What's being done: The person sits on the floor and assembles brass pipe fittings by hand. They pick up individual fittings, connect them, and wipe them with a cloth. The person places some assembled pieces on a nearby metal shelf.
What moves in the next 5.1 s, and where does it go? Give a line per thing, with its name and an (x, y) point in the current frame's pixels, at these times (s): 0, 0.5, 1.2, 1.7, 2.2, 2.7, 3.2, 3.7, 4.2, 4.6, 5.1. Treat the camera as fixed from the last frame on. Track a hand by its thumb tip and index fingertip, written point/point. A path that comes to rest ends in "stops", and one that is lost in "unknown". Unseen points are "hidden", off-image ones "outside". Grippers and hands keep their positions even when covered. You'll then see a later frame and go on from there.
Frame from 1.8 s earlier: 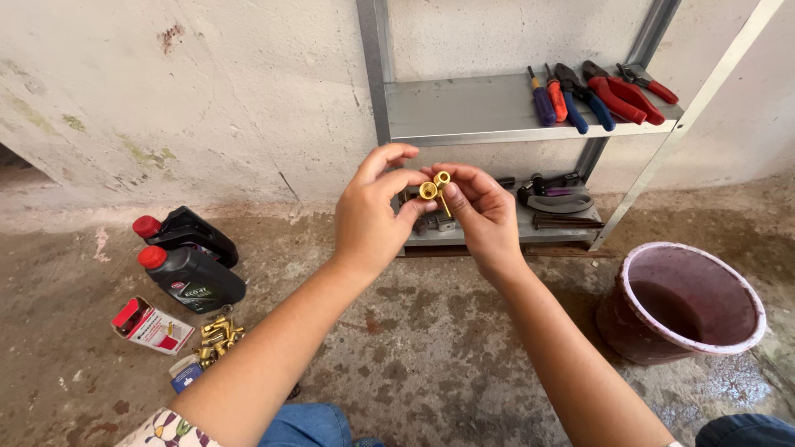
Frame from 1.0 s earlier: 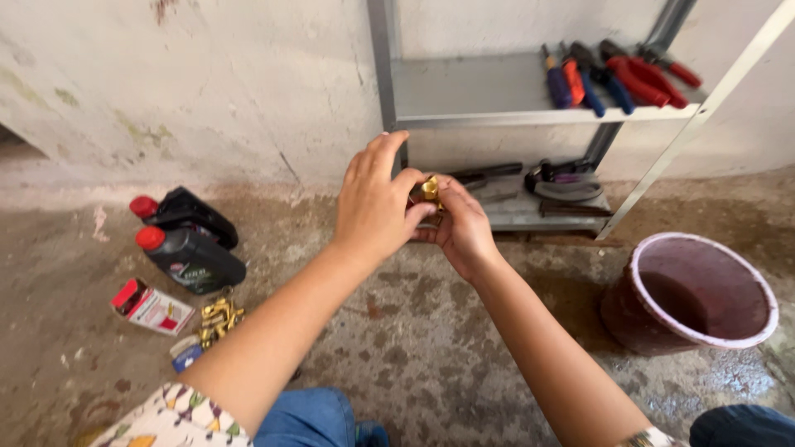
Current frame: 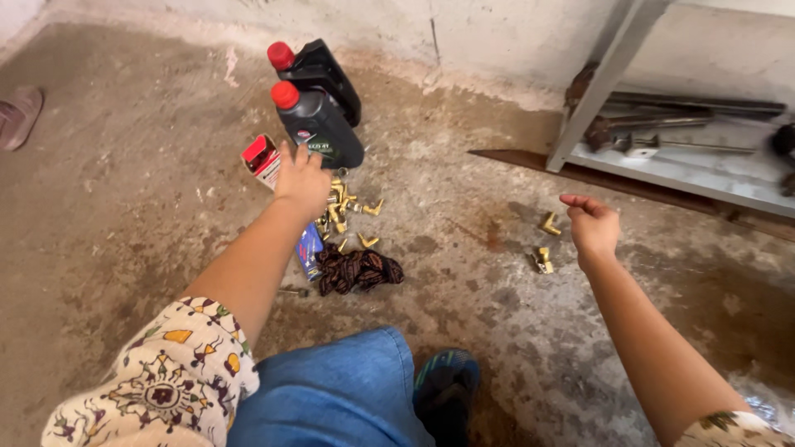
brass air chuck with metal clip: hidden hidden hidden (456, 138) outside outside outside outside outside outside outside
brass elbow fitting: hidden hidden hidden (434, 145) outside outside outside outside outside outside outside
left hand: (321, 187)/(323, 173) (341, 211)/(347, 204) (343, 215)/(342, 211) (440, 150)/(434, 147) outside outside outside outside outside outside outside
right hand: (571, 210)/(565, 199) (549, 202)/(541, 194) (581, 196)/(570, 188) (591, 192)/(571, 161) outside unknown

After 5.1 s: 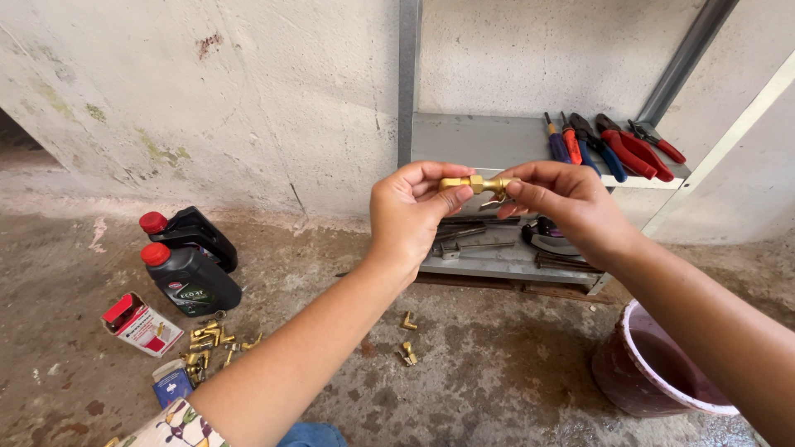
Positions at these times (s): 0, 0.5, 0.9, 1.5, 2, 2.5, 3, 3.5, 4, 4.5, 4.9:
brass air chuck with metal clip: (492, 186) (495, 190) (496, 190) (491, 192) (500, 195) (502, 200) (501, 199) (492, 199) (492, 199) (493, 202) (483, 213)
brass elbow fitting: (453, 183) (451, 186) (458, 185) (454, 185) (459, 186) (463, 190) (462, 193) (451, 193) (452, 190) (453, 193) (441, 194)
left hand: (466, 189)/(466, 173) (463, 188)/(460, 178) (470, 193)/(468, 178) (465, 193)/(463, 178) (471, 193)/(467, 179) (473, 196)/(469, 183) (473, 199)/(469, 185) (462, 195)/(456, 185) (461, 192)/(455, 183) (464, 199)/(458, 187) (441, 183)/(438, 180)
right hand: (514, 188)/(497, 183) (507, 207)/(502, 180) (518, 178)/(492, 187) (503, 215)/(509, 195) (504, 211)/(492, 195) (494, 237)/(510, 193) (502, 218)/(504, 196) (504, 231)/(504, 192) (507, 206)/(496, 196) (515, 188)/(486, 219) (496, 232)/(501, 210)

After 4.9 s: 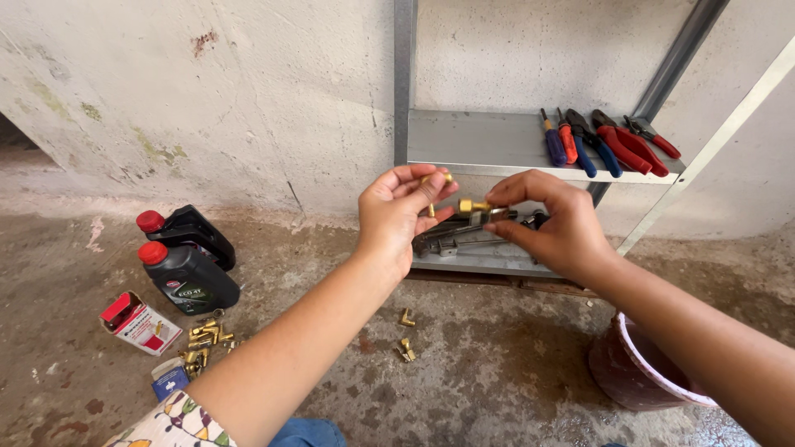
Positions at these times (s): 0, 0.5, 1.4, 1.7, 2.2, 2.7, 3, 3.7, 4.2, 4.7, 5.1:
brass air chuck with metal clip: (479, 209) (482, 206) (495, 219) (507, 217) (458, 279) (434, 311) (434, 309) (423, 310) stops
brass elbow fitting: (437, 190) (441, 207) (465, 214) (468, 213) (435, 257) (440, 326) (423, 331) stops
left hand: (438, 178)/(435, 175) (440, 189)/(443, 191) (466, 216)/(475, 198) (467, 213)/(471, 198) (432, 257)/(432, 233) (375, 309)/(377, 300) (349, 333)/(351, 328) (262, 318)/(266, 310) (197, 345)/(204, 341) (222, 360)/(228, 347) (211, 365)/(215, 362)
right hand: (493, 228)/(498, 206) (496, 206)/(485, 191) (497, 212)/(478, 202) (511, 207)/(490, 195) (448, 255)/(443, 258) (434, 324)/(433, 318) (436, 323)/(434, 320) (438, 302)/(433, 291) (367, 323)/(361, 309) (367, 285)/(363, 277) (386, 277)/(379, 271)

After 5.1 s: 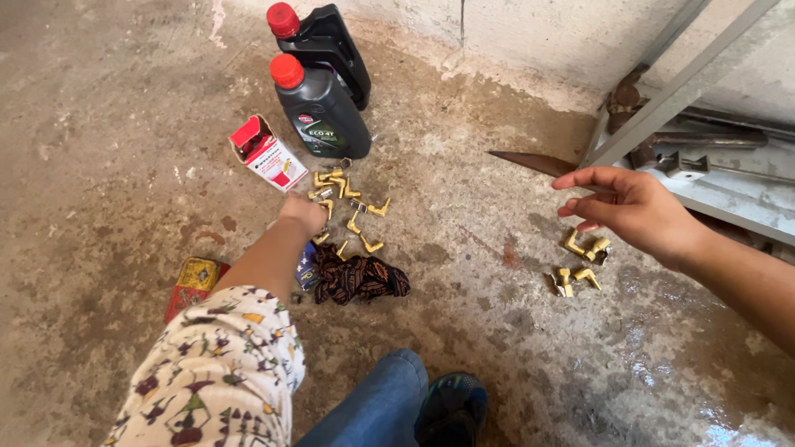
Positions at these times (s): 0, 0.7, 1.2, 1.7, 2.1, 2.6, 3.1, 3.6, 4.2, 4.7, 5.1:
brass air chuck with metal clip: hidden (460, 197) (703, 212) (647, 287) (630, 300) stops
brass air chuck with metal clip: hidden hidden hidden hidden hidden (371, 207) (396, 184) (650, 204) outside outside hidden
brass elbow fitting: hidden hidden hidden hidden hidden hidden (410, 179) (706, 210) outside outside hidden
left hand: (308, 220)/(312, 216) (453, 192)/(459, 180) (681, 213)/(693, 183) (468, 207)/(467, 199) (322, 202)/(328, 195) (358, 207)/(370, 199) (390, 184)/(401, 179) (654, 178)/(675, 157) outside outside unknown
right hand: (575, 205)/(561, 188) (609, 231)/(587, 205) (732, 222)/(698, 214) (643, 303)/(640, 289) (612, 272)/(607, 261) (565, 291)/(553, 277) (581, 284)/(566, 256) (746, 248)/(734, 193) outside outside unknown

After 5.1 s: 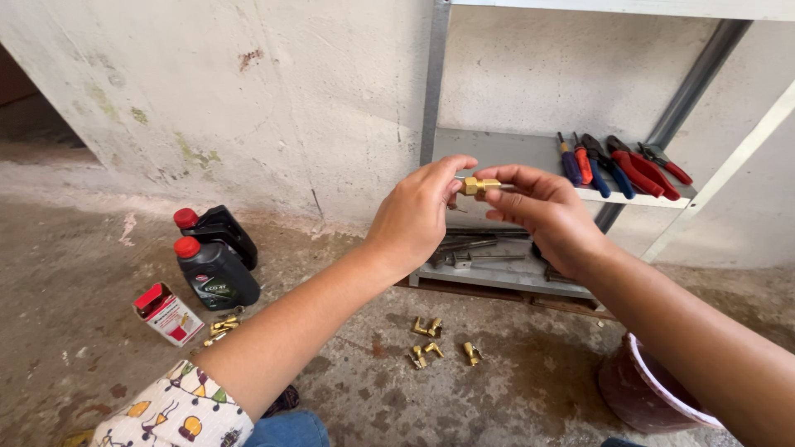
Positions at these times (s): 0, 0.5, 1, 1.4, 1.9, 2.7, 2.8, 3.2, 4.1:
brass air chuck with metal clip: (465, 186) (454, 186) (476, 191) (466, 186) (476, 188) (477, 193) (484, 202) (470, 202) (465, 193)
brass elbow fitting: (489, 185) (485, 176) (506, 181) (499, 182) (504, 180) (507, 190) (513, 196) (506, 206) (501, 213)
left hand: (461, 181)/(474, 166) (444, 182)/(438, 102) (472, 177)/(457, 96) (452, 173)/(418, 88) (469, 178)/(447, 96) (467, 176)/(423, 95) (474, 182)/(437, 108) (456, 178)/(416, 96) (456, 165)/(415, 98)
right hand: (493, 197)/(481, 175) (542, 157)/(533, 110) (585, 144)/(564, 104) (576, 168)/(562, 115) (580, 141)/(550, 121) (582, 147)/(548, 124) (593, 142)/(557, 120) (585, 159)/(554, 122) (503, 196)/(484, 199)

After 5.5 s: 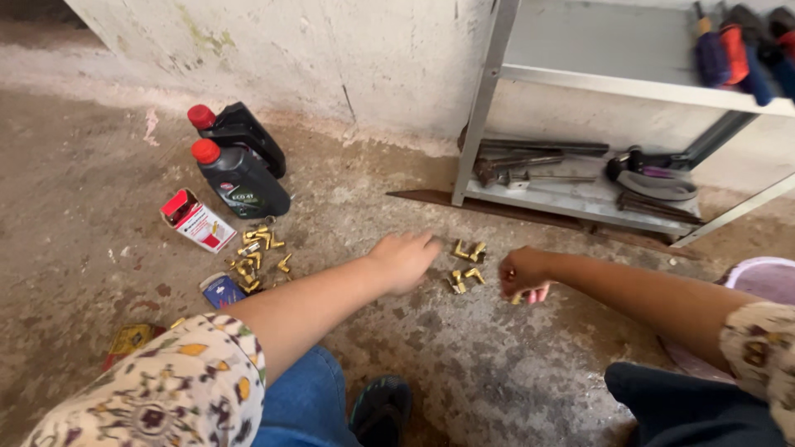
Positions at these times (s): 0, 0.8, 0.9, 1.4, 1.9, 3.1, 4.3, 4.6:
brass air chuck with metal clip: (511, 274) (513, 254) stops
brass chuck and elbow assembly: hidden hidden hidden hidden hidden hidden (297, 247) (419, 186)
left hand: (420, 277)/(433, 245) (319, 236)/(322, 228) (292, 239)/(291, 230) (230, 273)/(240, 255) (247, 266)/(252, 250) (275, 303)/(267, 274) (296, 256)/(293, 253) (407, 192)/(412, 168)
right hand: (503, 292)/(508, 291) (525, 246)/(518, 241) (524, 254)/(519, 249) (452, 277)/(443, 261) (458, 261)/(449, 242) (401, 314)/(391, 298) (413, 264)/(399, 243) (450, 187)/(445, 177)

